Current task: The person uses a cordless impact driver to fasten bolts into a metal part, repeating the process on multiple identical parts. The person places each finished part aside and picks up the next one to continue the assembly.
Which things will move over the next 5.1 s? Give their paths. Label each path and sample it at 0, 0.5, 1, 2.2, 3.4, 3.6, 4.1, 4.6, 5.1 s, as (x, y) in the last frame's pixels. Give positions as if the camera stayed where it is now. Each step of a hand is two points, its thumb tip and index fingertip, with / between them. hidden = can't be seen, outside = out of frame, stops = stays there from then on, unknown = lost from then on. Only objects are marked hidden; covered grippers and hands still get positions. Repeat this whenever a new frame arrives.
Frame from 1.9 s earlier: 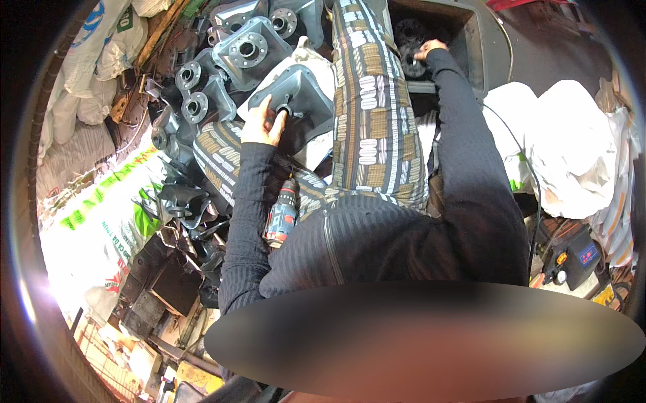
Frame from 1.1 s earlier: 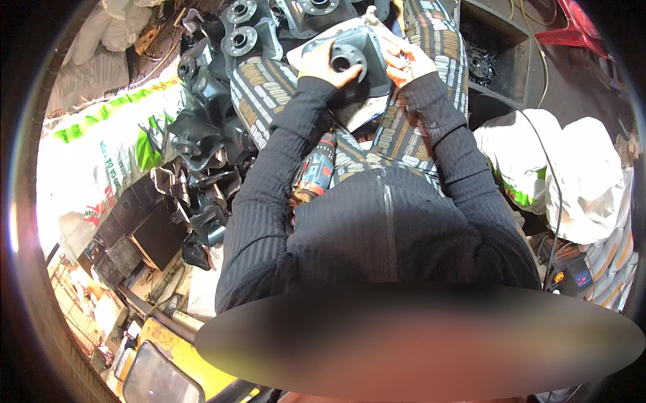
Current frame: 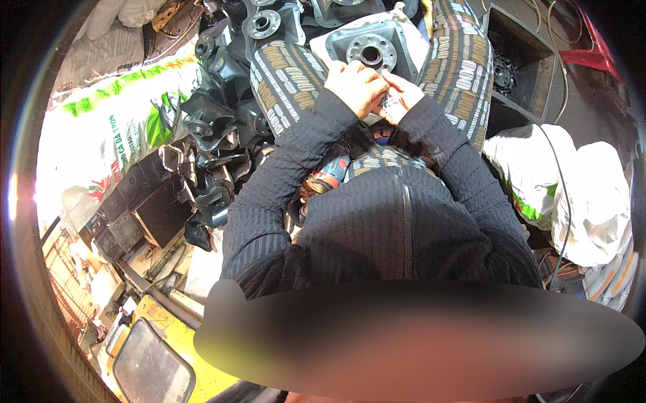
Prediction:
blue and red cordless driver: (329, 172) (329, 172) (329, 172) (329, 172) (328, 157) (323, 144) (301, 58) (301, 57) (334, 78)
handful of small silver screws: (392, 104) (408, 81) hidden hidden hidden hidden hidden hidden hidden
left hand: (384, 97)/(386, 87) (384, 67)/(382, 61) (363, 49)/(360, 41) (342, 44)/(343, 43) (309, 184)/(314, 143) (323, 156)/(317, 122) (305, 87)/(297, 63) (303, 87)/(296, 65) (313, 105)/(322, 58)
right hand: (389, 74)/(369, 77) (400, 57)/(391, 59) (388, 52)/(398, 54) (375, 48)/(376, 52) (377, 51)/(384, 52) stops

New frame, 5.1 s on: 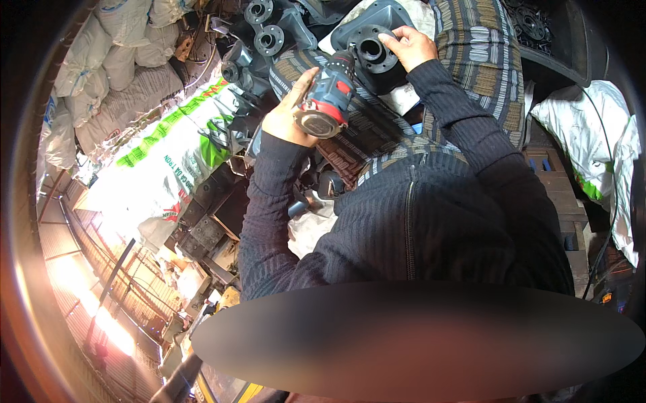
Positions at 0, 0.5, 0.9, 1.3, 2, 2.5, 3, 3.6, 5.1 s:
blue and red cordless driver: (328, 98) (334, 103) (300, 66) (306, 67) (301, 71) (326, 142) (327, 133) (322, 144) (337, 94)
left hand: (328, 119)/(317, 74) (318, 124)/(320, 80) (311, 91)/(305, 72) (308, 95)/(302, 78) (307, 99)/(307, 78) (349, 152)/(344, 135) (347, 149)/(342, 131) (330, 154)/(335, 131) (338, 120)/(332, 98)
right hand: (380, 39)/(393, 38) (379, 38)/(391, 39) (379, 39)/(393, 36) (380, 42)/(393, 41) (380, 33)/(389, 28) (407, 65)/(393, 60) (400, 65)/(385, 70) (393, 73)/(380, 83) (398, 52)/(401, 53)

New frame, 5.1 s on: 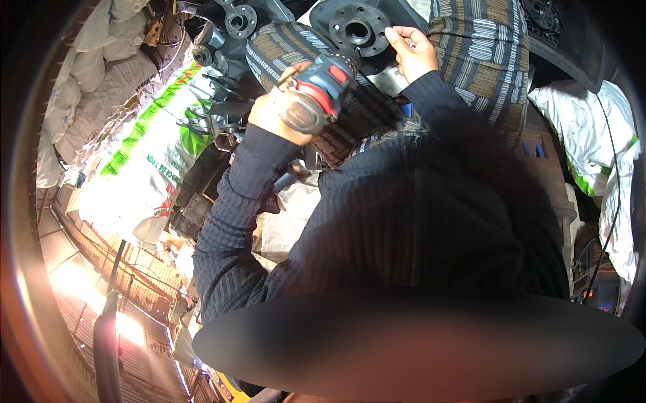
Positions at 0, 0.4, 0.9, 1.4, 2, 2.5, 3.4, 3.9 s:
blue and red cordless driver: (318, 90) (313, 111) (313, 120) (306, 127) (301, 121) (299, 109) (336, 86) (341, 75)
handful of small silver screws: hidden (417, 56) (413, 73) (410, 66) (408, 65) (407, 65) hidden hidden
left hand: (320, 117)/(312, 93) (334, 133)/(323, 105) (336, 144)/(330, 121) (330, 151)/(327, 129) (325, 145)/(321, 123) (321, 128)/(321, 108) (325, 110)/(329, 81) (332, 98)/(332, 68)
right hand: (386, 32)/(390, 32) (412, 35)/(397, 27) (395, 54)/(374, 40) (393, 47)/(377, 39) (389, 49)/(382, 43) (395, 40)/(384, 44) (376, 48)/(377, 46) (377, 46)/(380, 45)

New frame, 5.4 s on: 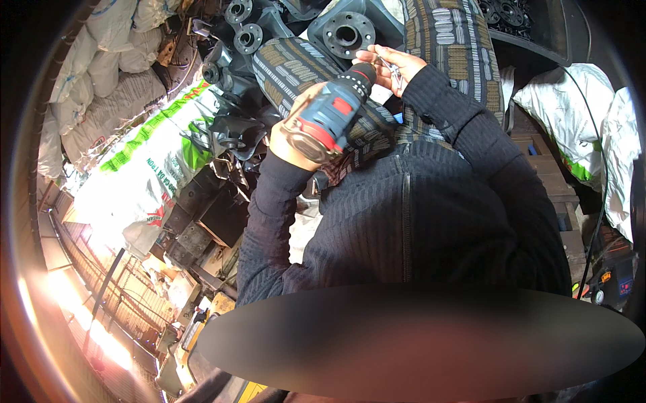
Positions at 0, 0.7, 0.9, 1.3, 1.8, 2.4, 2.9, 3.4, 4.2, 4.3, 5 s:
dark gray square plastic horn: (353, 32) (358, 29) (359, 29) (359, 28) (364, 29) (347, 30) (223, 103) (230, 115) hidden hidden hidden
round dark flange with holes: (348, 35) (352, 38) (353, 39) (355, 42) (357, 40) (342, 24) (197, 90) hidden hidden hidden hidden
blue and red cordless driver: (330, 115) (295, 66) (297, 58) (304, 63) (306, 48) (364, 141) stops
dark gray square plastic horn: hidden hidden hidden hidden hidden hidden (301, 201) (301, 201) (309, 193) (319, 187) (272, 246)
left hand: (339, 137)/(332, 98) (311, 86)/(295, 64) (307, 78)/(298, 57) (302, 68)/(302, 49) (307, 65)/(303, 55) (339, 160)/(323, 126) (216, 123)/(229, 120) (216, 116)/(219, 112) (326, 170)/(322, 170) (347, 174)/(338, 174) (263, 206)/(258, 204)
right hand: (380, 47)/(366, 50) (379, 37)/(380, 38) (369, 41)/(374, 44) (366, 50)/(369, 61) (365, 47)/(368, 58) (363, 22)/(370, 27) (271, 37)/(279, 43) (396, 33)/(395, 34) (401, 18)/(395, 19) (400, 19)/(394, 21) (334, 6)/(325, 21)

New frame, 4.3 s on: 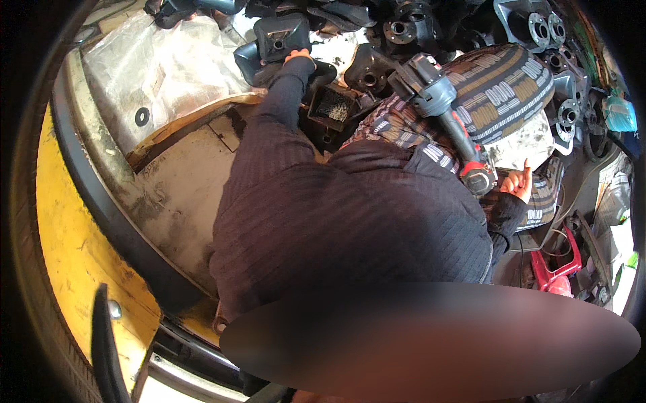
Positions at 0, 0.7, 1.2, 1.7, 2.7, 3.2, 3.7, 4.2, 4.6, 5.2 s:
handful of small silver screws: hidden hidden hidden hidden hidden hidden (522, 180) (510, 171) hidden hidden
dark gray square plastic horn: (281, 37) (234, 42) (542, 153) (518, 129) (534, 155) (520, 133) (529, 130) (529, 130) (529, 130) (522, 136)
round dark flange with holes: hidden hidden hidden (507, 202) (553, 216) (526, 137) (535, 144) (535, 144) (535, 144) (525, 135)
left hand: (312, 66)/(303, 53) outside (523, 157)/(531, 167) (478, 134)/(488, 144) (540, 135)/(547, 131) (530, 126)/(532, 118) (523, 183)/(535, 183) (537, 172)/(541, 169) (529, 167)/(532, 159) (547, 134)/(542, 125)
right hand: (530, 170)/(526, 158) (566, 175)/(559, 157) (571, 243)/(570, 227) (510, 204)/(508, 207) (545, 222)/(545, 216) (529, 145)/(537, 148) (533, 176)/(537, 169) (523, 165)/(528, 156) (532, 166)/(525, 157) (531, 161)/(528, 155)

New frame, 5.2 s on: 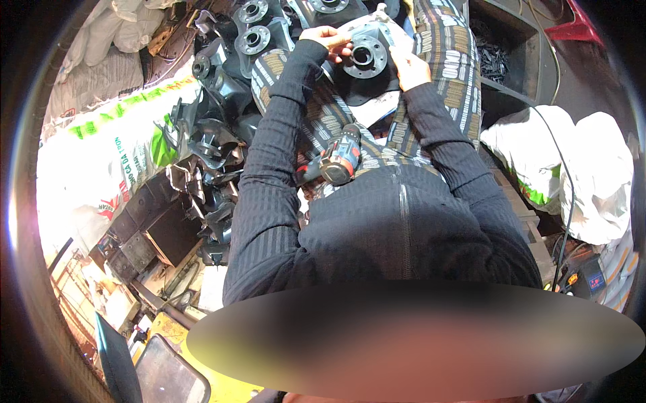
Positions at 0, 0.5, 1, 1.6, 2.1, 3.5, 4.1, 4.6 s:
blue and red cordless driver: (340, 158) (340, 158) (340, 158) (340, 158) (338, 157) (294, 51) (313, 53) (307, 51)
round dark flange with holes: (364, 56) (354, 57) (347, 60) (358, 59) (358, 60) (353, 64) stops
left hand: (348, 36)/(346, 38) (336, 44)/(333, 43) (329, 46)/(331, 46) (337, 52)/(338, 51) (314, 178)/(319, 143) (297, 82)/(291, 52) (304, 84)/(300, 72) (305, 81)/(303, 66)
right hand: (390, 53)/(392, 50) (369, 50)/(371, 54) (359, 49)/(366, 51) (366, 46)/(374, 48) (366, 47)/(375, 48) (362, 51)/(373, 52) stops

